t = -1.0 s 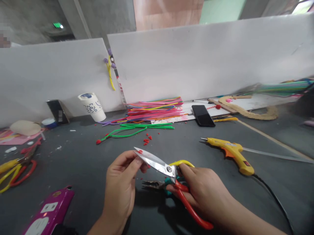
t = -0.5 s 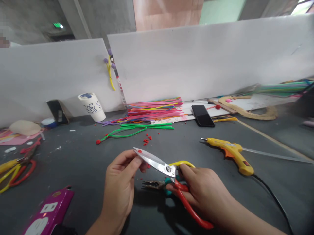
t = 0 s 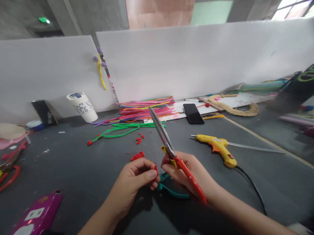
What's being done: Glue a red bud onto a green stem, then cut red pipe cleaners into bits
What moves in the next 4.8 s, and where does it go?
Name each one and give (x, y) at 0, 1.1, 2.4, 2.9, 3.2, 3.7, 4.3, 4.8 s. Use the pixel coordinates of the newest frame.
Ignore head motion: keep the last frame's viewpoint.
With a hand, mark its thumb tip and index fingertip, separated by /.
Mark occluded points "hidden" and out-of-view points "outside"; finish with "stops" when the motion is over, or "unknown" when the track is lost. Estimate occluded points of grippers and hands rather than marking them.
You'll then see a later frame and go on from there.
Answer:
scissors with red and yellow handles: (174, 159) (168, 166) (167, 173) (166, 174) (166, 174) (166, 175) (164, 174) (174, 158)
small red pipe cleaner piece: (156, 168) (143, 155) (133, 152) (132, 151) (132, 151) (132, 152) (130, 150) (156, 171)
left hand: (157, 172)/(156, 173) (145, 160)/(145, 161) (136, 156)/(135, 158) (135, 155)/(134, 158) (135, 155)/(134, 157) (134, 155)/(133, 157) (132, 155)/(130, 156) (159, 175)/(156, 177)
right hand: (162, 168)/(168, 173) (161, 180)/(171, 173) (161, 184)/(174, 178) (159, 184)/(174, 180) (159, 185)/(174, 181) (160, 183)/(171, 180) (158, 184)/(173, 180) (162, 172)/(165, 176)

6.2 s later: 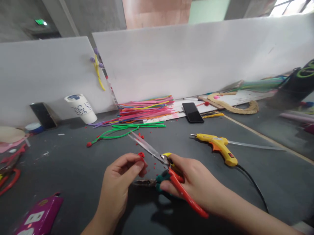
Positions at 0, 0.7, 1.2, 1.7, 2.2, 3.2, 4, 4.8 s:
scissors with red and yellow handles: (169, 168) (168, 175) (168, 175) (167, 174) (166, 175) (174, 154) (164, 157) (171, 155)
small red pipe cleaner piece: (141, 155) (133, 157) (131, 156) (130, 154) (129, 155) (158, 172) (159, 175) (156, 169)
left hand: (143, 162)/(143, 162) (134, 160)/(134, 158) (133, 159)/(131, 157) (132, 158)/(132, 157) (131, 157)/(132, 156) (160, 175)/(158, 179) (158, 178)/(161, 183) (157, 171)/(155, 174)
right hand: (161, 185)/(173, 177) (162, 191)/(175, 182) (162, 188)/(177, 180) (160, 185)/(175, 180) (160, 183)/(172, 181) (161, 168)/(160, 170) (161, 175)/(163, 174) (160, 165)/(166, 171)

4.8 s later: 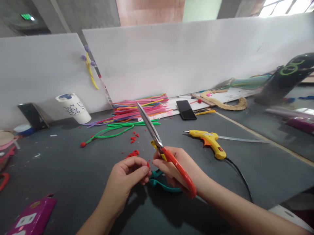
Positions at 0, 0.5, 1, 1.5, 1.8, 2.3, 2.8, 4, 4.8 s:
scissors with red and yellow handles: (163, 151) (156, 165) (158, 166) (158, 166) (158, 166) (157, 166) (157, 167) (162, 153) (165, 144)
small red pipe cleaner piece: (148, 165) (119, 147) (120, 150) (120, 149) (119, 149) (119, 149) (118, 149) (125, 149) hidden
left hand: (149, 167)/(148, 170) (121, 155)/(121, 154) (120, 155)/(118, 152) (119, 154)/(119, 152) (118, 154)/(117, 152) (119, 154)/(118, 152) (118, 154)/(117, 151) (124, 152)/(125, 152) (128, 144)/(127, 144)
right hand: (153, 161)/(158, 166) (151, 182)/(165, 172) (151, 181)/(165, 170) (154, 175)/(165, 170) (154, 174)/(165, 170) (154, 172)/(165, 170) (153, 175)/(164, 171) (154, 160)/(170, 163) (161, 148)/(173, 153)

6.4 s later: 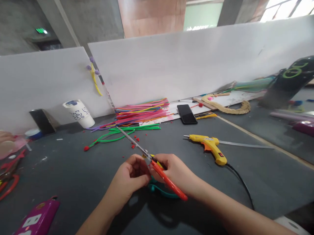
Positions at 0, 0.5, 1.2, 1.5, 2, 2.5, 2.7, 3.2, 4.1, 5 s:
scissors with red and yellow handles: (151, 161) (152, 164) (154, 154) (157, 168) (160, 171) (161, 173) (161, 174) (161, 175) (160, 174) (161, 167)
small red pipe cleaner piece: (149, 173) (150, 174) (140, 165) (138, 165) (129, 159) (121, 158) (120, 159) (119, 159) (119, 157) (143, 168)
left hand: (150, 180)/(147, 168) (154, 179)/(152, 177) (140, 165)/(138, 165) (139, 164)/(138, 166) (130, 161)/(130, 161) (122, 161)/(121, 158) (121, 161)/(121, 159) (121, 161)/(120, 158) (121, 161)/(120, 158) (144, 170)/(143, 171)
right hand: (153, 174)/(155, 175) (154, 177)/(159, 176) (150, 167)/(163, 167) (151, 178)/(162, 178) (156, 180)/(169, 175) (156, 182)/(169, 176) (155, 185)/(168, 178) (155, 185)/(169, 180) (154, 185)/(170, 179) (156, 174)/(165, 181)

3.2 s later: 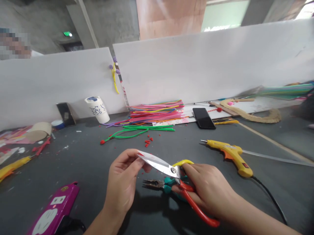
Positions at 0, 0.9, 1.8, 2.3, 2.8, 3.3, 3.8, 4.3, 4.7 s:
scissors with red and yellow handles: (179, 177) (178, 176) (179, 169) (181, 167) (177, 167) (181, 165) (177, 174) stops
small red pipe cleaner piece: (141, 155) (141, 153) (162, 167) (173, 180) (173, 180) (165, 169) (144, 155) (143, 154) (140, 153)
left hand: (143, 157)/(142, 154) (142, 157)/(142, 154) (163, 169)/(162, 170) (175, 183)/(174, 183) (169, 185)/(175, 187) (165, 173)/(165, 174) (145, 157)/(144, 155) (144, 157)/(144, 157) (142, 157)/(143, 157)
right hand: (174, 187)/(187, 183) (173, 186)/(187, 183) (175, 175)/(183, 184) (177, 180)/(179, 181) (180, 184)/(181, 183) (175, 178)/(187, 180) (171, 186)/(181, 177) (170, 184)/(183, 180) (169, 182)/(182, 180)

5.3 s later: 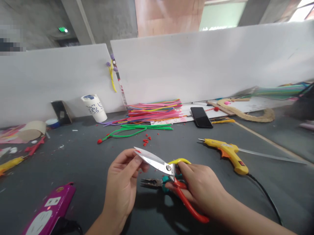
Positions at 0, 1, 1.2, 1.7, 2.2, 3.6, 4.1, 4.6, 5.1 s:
scissors with red and yellow handles: (174, 174) (182, 169) (186, 158) (182, 163) (179, 160) (175, 173) stops
small red pipe cleaner piece: (138, 151) (154, 161) (169, 175) (172, 180) (171, 178) (140, 153) stops
left hand: (141, 157)/(141, 156) (155, 164)/(155, 166) (172, 178)/(168, 180) (171, 181)/(169, 182) (168, 180)/(172, 184) (143, 156)/(143, 156) (142, 156)/(143, 157) (142, 156)/(143, 156) (141, 155)/(141, 153)
right hand: (167, 181)/(181, 180) (172, 174)/(183, 181) (174, 171)/(175, 174) (173, 178)/(178, 179) (173, 177)/(177, 177) (168, 187)/(183, 179) (168, 186)/(183, 180) (168, 183)/(183, 181) (172, 178)/(184, 180)

